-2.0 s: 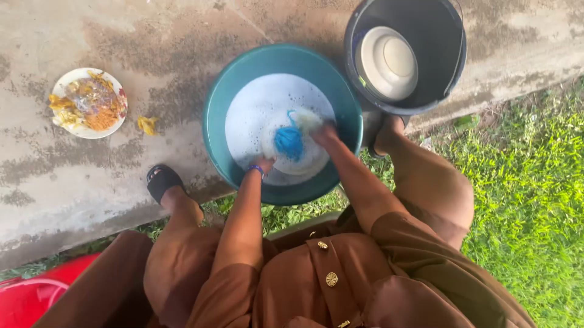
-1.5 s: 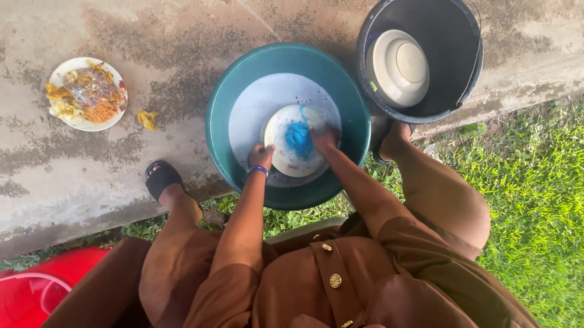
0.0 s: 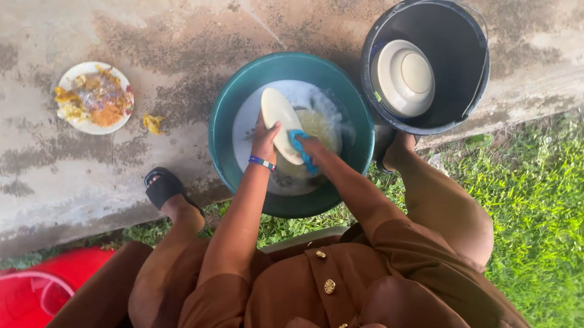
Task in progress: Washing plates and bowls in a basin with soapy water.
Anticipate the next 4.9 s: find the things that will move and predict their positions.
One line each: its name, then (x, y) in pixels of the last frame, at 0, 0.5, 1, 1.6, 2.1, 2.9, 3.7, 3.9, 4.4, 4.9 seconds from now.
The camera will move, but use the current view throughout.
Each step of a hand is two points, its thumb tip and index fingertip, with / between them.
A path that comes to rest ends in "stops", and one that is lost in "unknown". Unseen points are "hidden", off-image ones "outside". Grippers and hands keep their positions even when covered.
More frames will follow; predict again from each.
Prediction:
blue mesh sponge: (301, 149) (319, 131) (267, 139) (275, 146) (301, 163) (301, 163) (301, 163) (301, 163) (301, 163) (294, 161)
plain cream plate: (282, 125) (295, 123) (275, 130) (271, 115) (280, 96) (276, 108) (403, 66) (413, 88) stops
plain cream plate: (310, 138) (310, 138) (310, 138) (310, 138) (310, 138) (310, 138) (310, 138) (310, 138) (306, 158) (299, 158)
left hand: (280, 123)/(269, 101) (276, 125)/(265, 126) (249, 132)/(260, 132) (240, 123)/(251, 117) (249, 101)/(260, 101) (236, 113)/(220, 92) (270, 146)/(258, 126) (269, 137)/(256, 130) (287, 169)/(277, 165) (276, 157)/(265, 157)
right hand: (294, 134)/(295, 138) (316, 144)/(314, 120) (259, 153)/(258, 136) (270, 148)/(276, 127) (308, 116)/(312, 108) (328, 107)/(322, 102) (402, 79)/(408, 81) (335, 112)/(339, 92) (317, 148)/(332, 123) (294, 155)/(313, 134)

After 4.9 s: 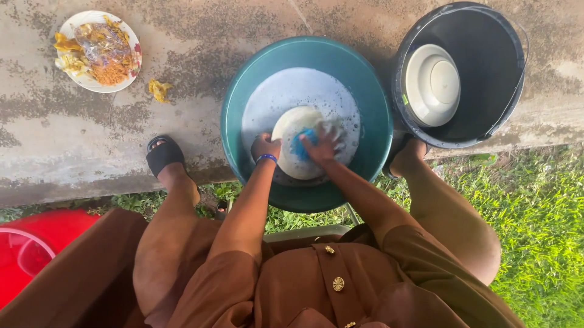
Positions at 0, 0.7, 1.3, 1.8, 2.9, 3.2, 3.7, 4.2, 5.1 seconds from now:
blue mesh sponge: (305, 142) (275, 131) (280, 138) (346, 96) (310, 129) (307, 91) (327, 142) stops
plain cream plate: (304, 143) (287, 128) (288, 121) (297, 110) (294, 97) (303, 119) (317, 72) (328, 114) (453, 70)
left hand: (281, 138)/(269, 136) (262, 126)/(275, 125) (258, 108)/(276, 113) (265, 117)/(266, 112) (256, 88)/(269, 90) (277, 98)/(279, 116) (256, 58)/(270, 53) (246, 87)/(245, 63) (305, 111)/(298, 106)
right hand: (300, 139)/(321, 122) (273, 143)/(276, 127) (272, 148)/(275, 123) (329, 101)/(334, 98) (306, 129)/(308, 119) (303, 59)/(303, 56) (345, 77)/(337, 72) (331, 121)/(351, 78) (443, 74)/(439, 78)

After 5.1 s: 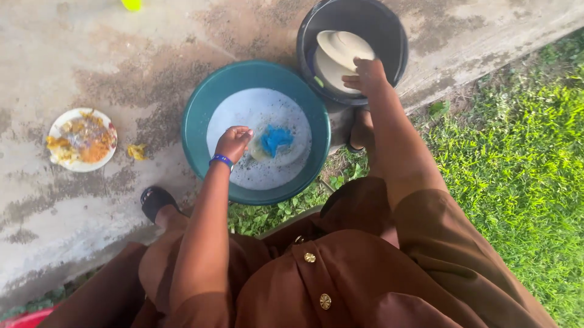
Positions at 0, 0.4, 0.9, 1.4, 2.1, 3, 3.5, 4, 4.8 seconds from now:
blue mesh sponge: (276, 139) (276, 139) (276, 153) (257, 153) (223, 152) (279, 96) (273, 168) (278, 106) (249, 149)
plain cream plate: (347, 52) (347, 74) stops
plain cream plate: (272, 138) (272, 138) (265, 148) (252, 140) (249, 154) (251, 120) (243, 131) (255, 130) (280, 53)
left hand: (252, 132)/(248, 131) (270, 169)/(255, 169) (257, 172)/(254, 171) (254, 164)/(252, 166) (226, 170)/(242, 163) (240, 146)/(245, 148) (236, 145)/(240, 145) (244, 139)/(247, 153) (230, 124)/(238, 128)
right hand: (355, 59)/(357, 63) (292, 126)/(305, 105) (294, 149)/(307, 131) (266, 175)/(266, 156) (237, 180)/(227, 162) (280, 113)/(292, 98) (276, 170)/(273, 159) (278, 101)/(280, 102) (328, 42)/(318, 39)

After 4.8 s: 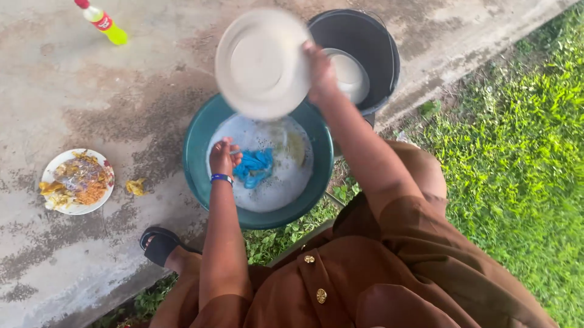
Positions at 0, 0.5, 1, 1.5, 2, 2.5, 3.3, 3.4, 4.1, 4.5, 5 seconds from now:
blue mesh sponge: (254, 166) (254, 166) (254, 166) (254, 166) (254, 166) (249, 156) (233, 161) (227, 164) (256, 134) (294, 174) (244, 177)
plain cream plate: (265, 64) (332, 74) stops
cream plate with red flowers: (281, 150) (281, 150) (270, 167) (261, 154) (256, 159) (249, 135) (251, 165) (252, 166) (264, 167) (250, 155) (240, 153)
left hand: (221, 139)/(230, 142) (250, 173)/(228, 167) (254, 181)/(242, 182) (256, 180)/(250, 180) (234, 160)/(224, 158) (227, 169)/(261, 171) (224, 171)/(233, 167) (228, 172)/(230, 169) (255, 182)/(250, 171) (246, 173)/(239, 168) (224, 171)/(228, 165)
right hand: (310, 48)/(299, 46) (330, 78)/(322, 78) (289, 157)/(298, 135) (279, 141)/(287, 135) (281, 145)/(280, 144) (282, 127)/(280, 125) (250, 184)/(244, 160) (243, 192)/(238, 176) (256, 144)/(256, 136) (291, 179)/(280, 172) (261, 189)/(257, 180)

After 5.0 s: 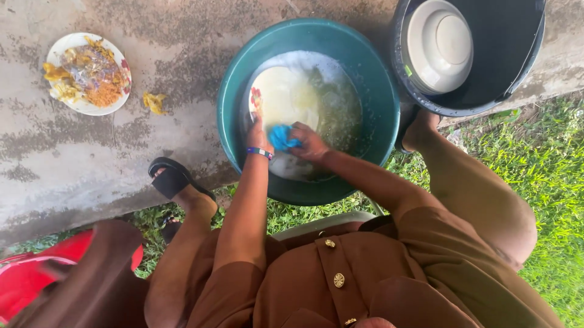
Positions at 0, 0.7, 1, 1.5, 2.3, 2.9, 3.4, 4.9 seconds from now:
blue mesh sponge: (283, 138) (312, 141) (312, 141) (312, 141) (290, 144) (281, 112) (309, 132) (326, 155)
cream plate with red flowers: (284, 104) (277, 98) (277, 99) (277, 98) (281, 84) (285, 88) (291, 117) (265, 93)
left hand: (255, 113)/(260, 106) (251, 109)/(251, 101) (249, 109)/(251, 100) (248, 106)/(253, 98) (264, 105)/(258, 90) (260, 99)/(258, 86) (267, 108)/(270, 101) (250, 88)/(249, 91)
right hand: (289, 147)/(288, 136) (299, 144)/(300, 134) (295, 142)/(292, 136) (294, 141)/(293, 136) (298, 159)/(294, 138) (283, 134)/(286, 128) (307, 130)/(304, 118) (314, 154)/(309, 136)

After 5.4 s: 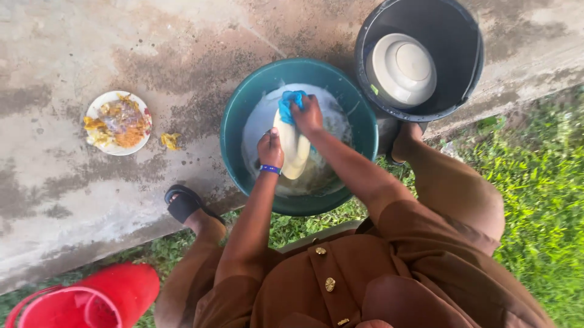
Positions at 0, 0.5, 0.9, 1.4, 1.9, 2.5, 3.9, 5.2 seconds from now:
blue mesh sponge: (291, 105) (306, 149) (306, 174) stops
cream plate with red flowers: (291, 139) (256, 111) (258, 113) (263, 114) (267, 116) (259, 105) (400, 65) (422, 77)
left hand: (272, 130)/(276, 141) (217, 106)/(228, 106) (219, 106)/(237, 115) (226, 112)/(241, 108) (236, 112)/(250, 111) (206, 111)/(224, 104) (284, 159)/(270, 135) (288, 161)/(272, 160)
right hand: (289, 108)/(293, 102) (309, 163)/(302, 153) (279, 147)/(272, 122) (274, 167)/(274, 153) (277, 168)/(273, 144) (282, 152)/(286, 129) (436, 51)/(421, 52) (322, 153)/(332, 136)

